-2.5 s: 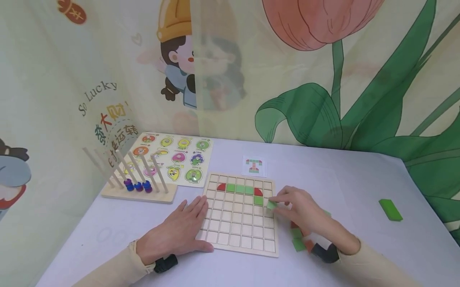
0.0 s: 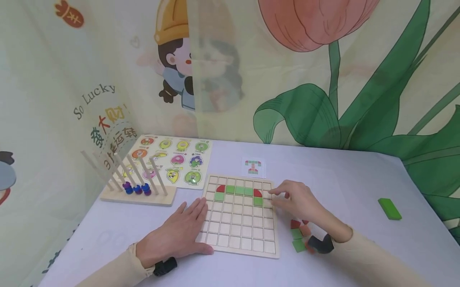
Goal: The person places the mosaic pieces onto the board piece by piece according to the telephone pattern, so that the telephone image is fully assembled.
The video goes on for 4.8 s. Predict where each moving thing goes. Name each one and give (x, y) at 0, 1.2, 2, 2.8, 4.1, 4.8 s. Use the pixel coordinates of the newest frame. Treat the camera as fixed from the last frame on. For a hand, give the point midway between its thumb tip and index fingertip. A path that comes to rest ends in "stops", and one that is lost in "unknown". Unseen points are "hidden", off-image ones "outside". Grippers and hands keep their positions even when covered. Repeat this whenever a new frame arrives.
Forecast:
orange square tile: hidden (292, 211) (271, 198) (238, 199) stops
right hand: (269, 198) (290, 214) (268, 199) (234, 200) (244, 199) (297, 227)

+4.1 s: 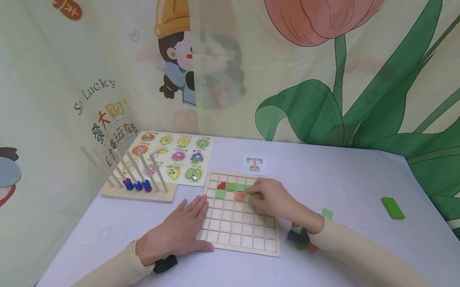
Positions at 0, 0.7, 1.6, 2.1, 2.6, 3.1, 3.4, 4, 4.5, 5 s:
orange square tile: hidden hidden (310, 230) (310, 228) (284, 213) (246, 204) (241, 206) stops
right hand: (246, 197) (299, 226) (307, 235) (307, 232) (282, 213) (243, 207) (237, 206) (234, 207) (235, 207) (269, 212)

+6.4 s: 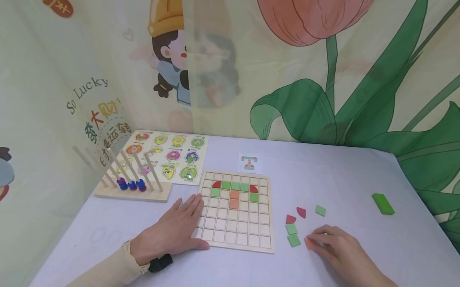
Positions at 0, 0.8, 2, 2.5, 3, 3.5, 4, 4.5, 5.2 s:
orange square tile: (310, 242) (297, 225) (233, 214) stops
right hand: (309, 249) (295, 230) (229, 214) (230, 217) (229, 217) (234, 215) (281, 208) (300, 216) (298, 216)

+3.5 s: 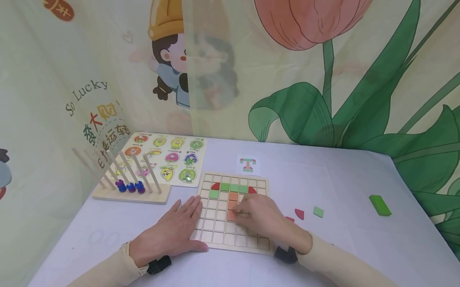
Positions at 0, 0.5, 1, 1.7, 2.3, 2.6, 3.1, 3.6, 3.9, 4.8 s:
red quarter-circle tile: (300, 214) (300, 213) (300, 213) (298, 216) (274, 207) (241, 209) (221, 214) stops
right hand: (233, 217) (279, 209) (298, 217) (296, 218) (271, 210) (240, 213) (217, 217) (217, 218) (218, 217) (222, 213)

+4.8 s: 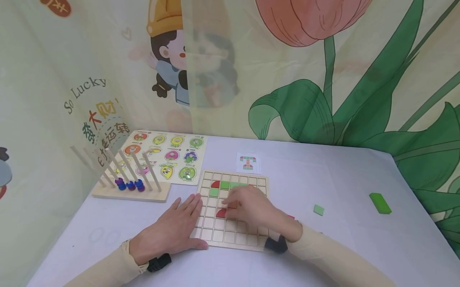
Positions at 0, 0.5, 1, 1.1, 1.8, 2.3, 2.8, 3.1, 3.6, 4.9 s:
red quarter-circle tile: (292, 218) (290, 218) (288, 218) (288, 218) (289, 213) (288, 211) (262, 209) (246, 211) (241, 213) (240, 215)
right hand: (222, 211) (265, 210) (285, 220) (285, 219) (285, 214) (284, 214) (257, 212) (241, 214) (236, 215) (237, 217)

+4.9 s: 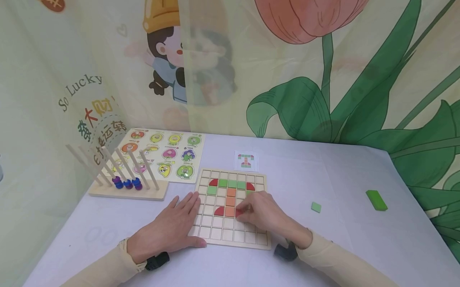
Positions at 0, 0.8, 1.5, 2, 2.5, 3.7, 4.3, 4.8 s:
green square tile: (287, 226) (287, 226) (286, 223) (282, 219) (236, 220) (217, 222) stops
right hand: (235, 216) (282, 225) (287, 225) (281, 221) (233, 221) (214, 223) (218, 222) (264, 205)

